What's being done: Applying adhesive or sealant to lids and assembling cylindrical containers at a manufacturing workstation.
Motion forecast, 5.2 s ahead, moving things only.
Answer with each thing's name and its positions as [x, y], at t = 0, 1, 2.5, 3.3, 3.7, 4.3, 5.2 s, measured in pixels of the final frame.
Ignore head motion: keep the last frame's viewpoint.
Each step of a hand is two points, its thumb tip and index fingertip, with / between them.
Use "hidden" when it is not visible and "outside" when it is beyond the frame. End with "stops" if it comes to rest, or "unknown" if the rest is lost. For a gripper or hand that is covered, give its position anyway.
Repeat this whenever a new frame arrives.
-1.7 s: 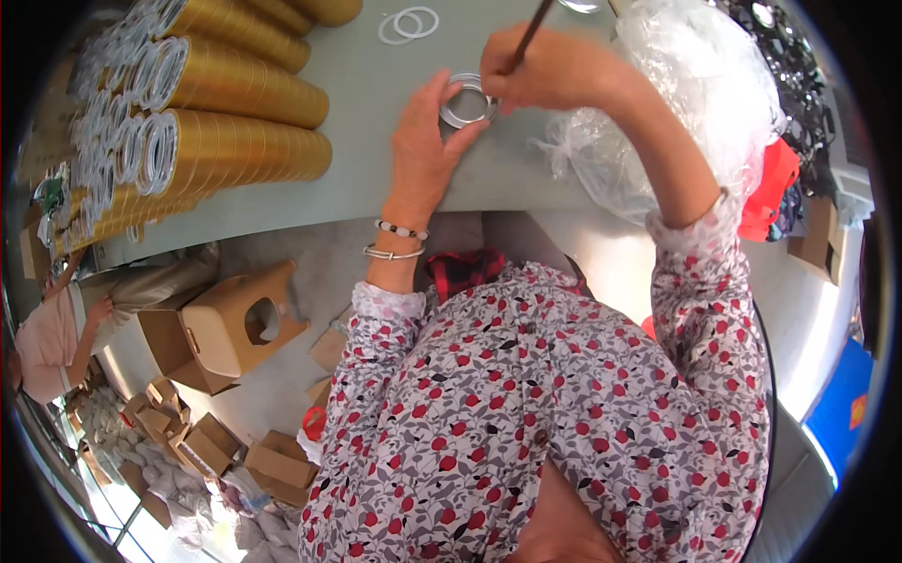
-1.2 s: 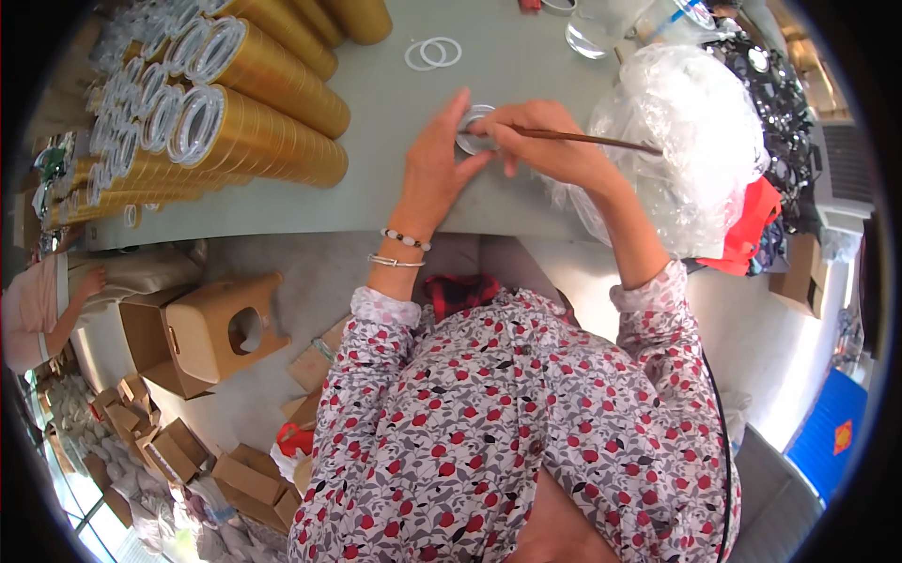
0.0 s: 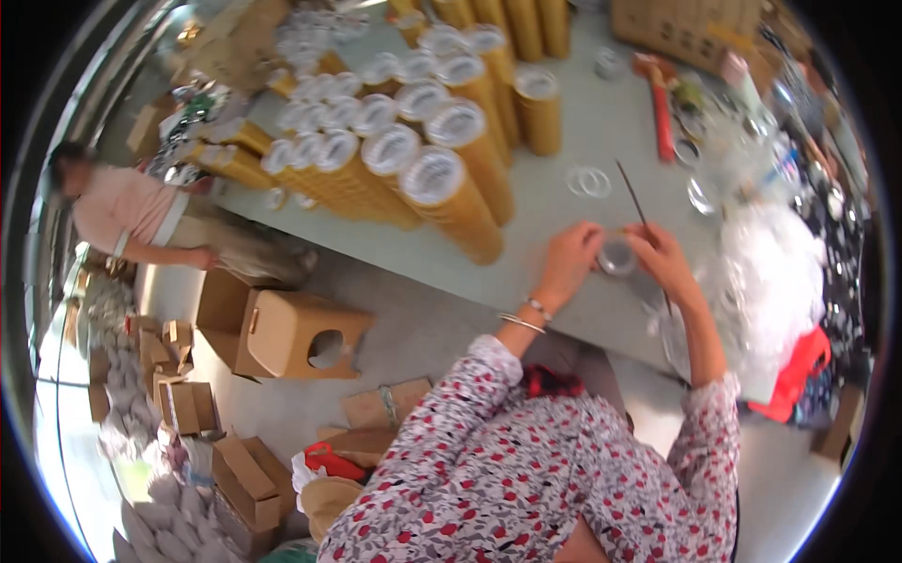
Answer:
thin brown stick: [643, 222] [540, 44] [581, 227] [590, 231] [592, 230] [588, 218] [585, 234]
gold lid with silver inner rim: [615, 253] [541, 89] [500, 104] stops
left hand: [602, 239]/[599, 234] [552, 304]/[549, 285] [336, 395]/[303, 391] [288, 366]/[260, 364] [335, 382]/[312, 377] [354, 479]/[335, 485] [294, 472]/[274, 481]
right hand: [630, 238]/[624, 234] [544, 67]/[544, 67] [603, 235]/[592, 222] [608, 240]/[599, 227] [608, 239]/[598, 228] [607, 227]/[598, 214] [604, 240]/[595, 231]

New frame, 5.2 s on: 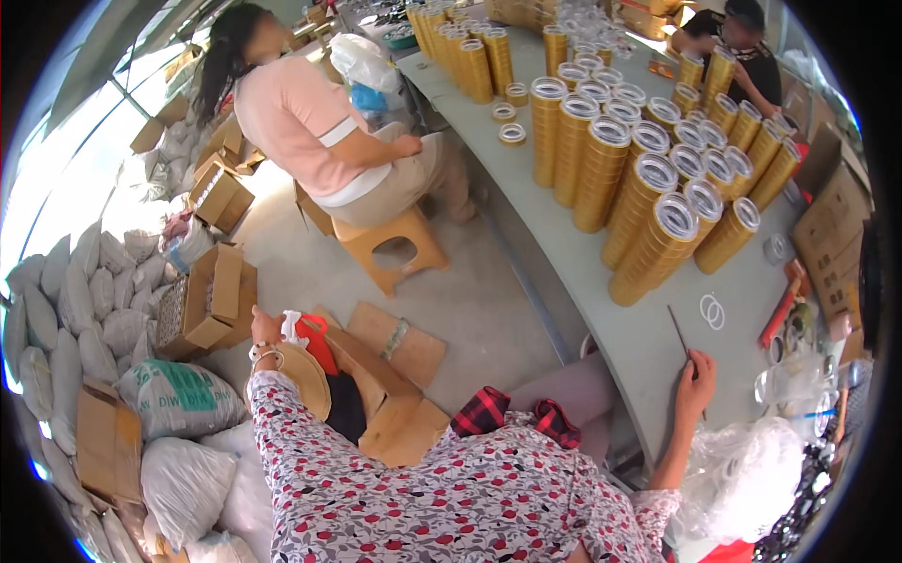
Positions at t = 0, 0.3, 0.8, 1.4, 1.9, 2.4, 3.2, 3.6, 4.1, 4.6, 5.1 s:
thin brown stick: [685, 348] [686, 349] [685, 348] [687, 342] [690, 341] [677, 336] [686, 348] [689, 351] [688, 353] [693, 366] [690, 373]
left hand: [282, 316]/[256, 308] [297, 323]/[275, 319] [418, 385]/[405, 374] [453, 423]/[443, 422] [458, 425]/[451, 425] [397, 432]/[385, 429] [226, 302]/[207, 302] [240, 303]/[224, 303] [346, 323]/[338, 314] [612, 361]/[617, 351] [642, 358]/[643, 351]
right hand: [693, 364]/[693, 352] [692, 366]/[693, 354] [696, 362]/[696, 351] [699, 357]/[700, 345] [702, 355]/[702, 344] [687, 349]/[686, 338] [697, 363]/[696, 353] [697, 366]/[698, 354] [691, 370]/[692, 359] [693, 373]/[696, 361] [770, 257]/[770, 247]

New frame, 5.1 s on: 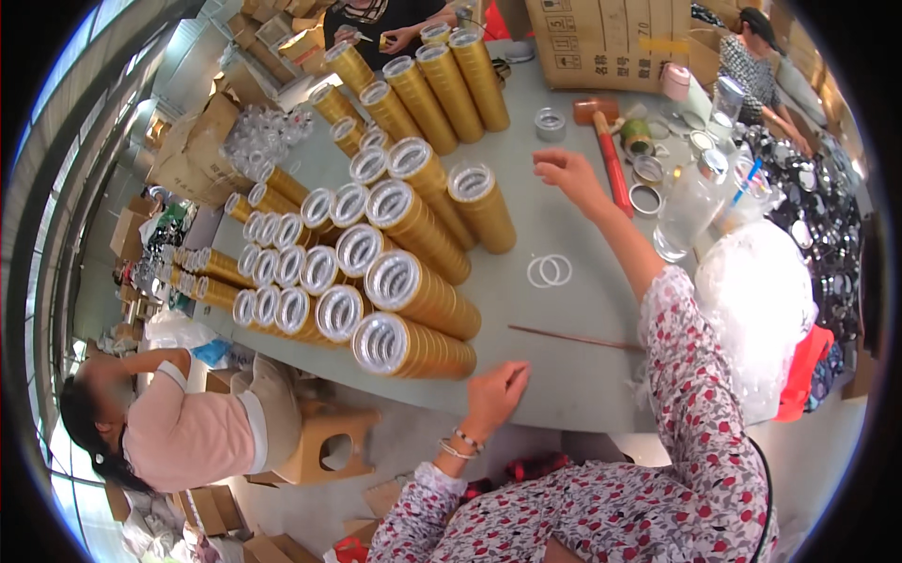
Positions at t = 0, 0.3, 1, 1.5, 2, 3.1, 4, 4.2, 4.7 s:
thin brown stick: [578, 338] [578, 338] [578, 338] [578, 338] [578, 338] [578, 338] [578, 338] [520, 257] [515, 267]
tall stack of gold lids: [482, 82] [482, 82] [508, 82] [506, 103] [513, 112] [568, 143] [544, 151] stops
left hand: [527, 371]/[524, 365] [530, 383]/[526, 374] [544, 401]/[540, 389] [524, 361]/[521, 355] [496, 293]/[494, 290] [500, 270]/[494, 268] [477, 302]/[471, 296] [379, 398]/[367, 394] outside
right hand: [538, 167]/[533, 157] [504, 144]/[523, 116] [507, 131]/[518, 117] [508, 151]/[520, 137] [517, 163]/[524, 144] [567, 188]/[575, 167] [568, 262]/[562, 241] [573, 250]/[569, 242] [571, 249]/[570, 245]

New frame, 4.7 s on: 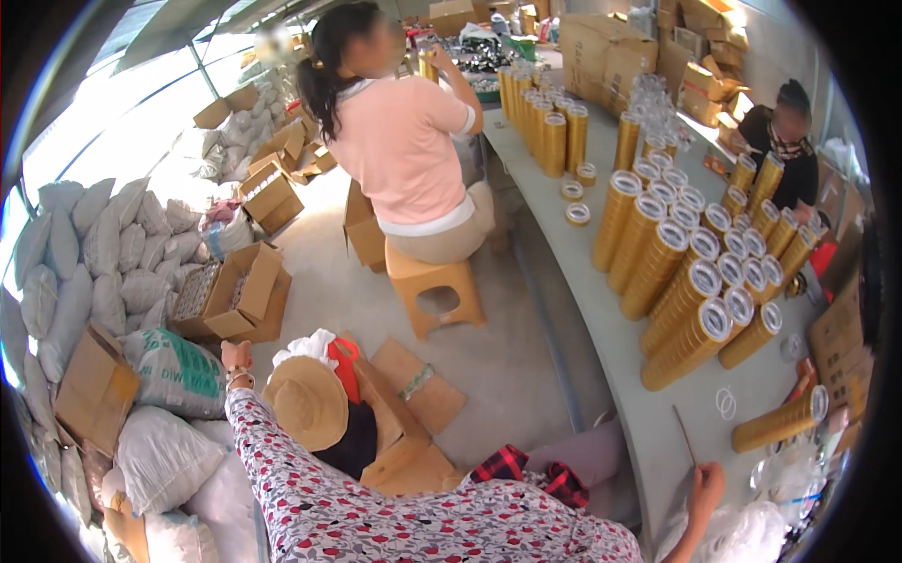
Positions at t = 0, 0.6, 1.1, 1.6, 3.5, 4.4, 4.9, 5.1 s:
thin brown stick: [691, 450] [664, 448] [663, 439] [696, 445] [642, 545] [625, 550] [646, 554] [651, 557]
left hand: [259, 330]/[243, 329] [372, 212]/[357, 187] [240, 303]/[225, 294] [338, 303]/[343, 301] [253, 332]/[248, 330] [416, 412]/[414, 406] [493, 489]/[494, 474] [499, 489]/[500, 473]
right hand: [700, 472]/[704, 470] [685, 470]/[682, 483] [679, 465]/[675, 481] [677, 478]/[667, 487] [666, 531]/[649, 537] [657, 535]/[642, 538] [639, 540]/[625, 541] [631, 539]/[617, 541]

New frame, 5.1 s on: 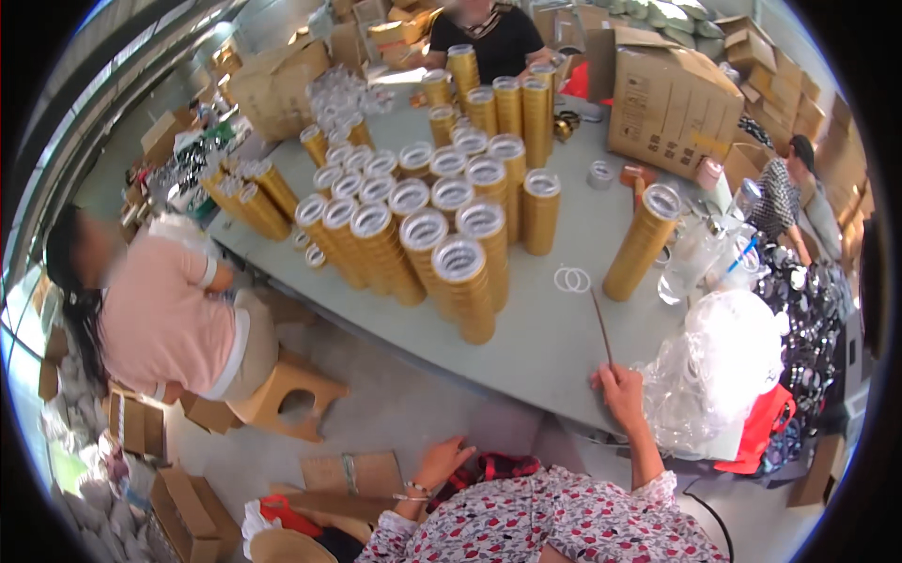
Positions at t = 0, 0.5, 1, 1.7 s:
left hand: [474, 450]/[464, 441] [475, 438]/[464, 429] [487, 442]/[469, 427] [523, 406]/[518, 391]

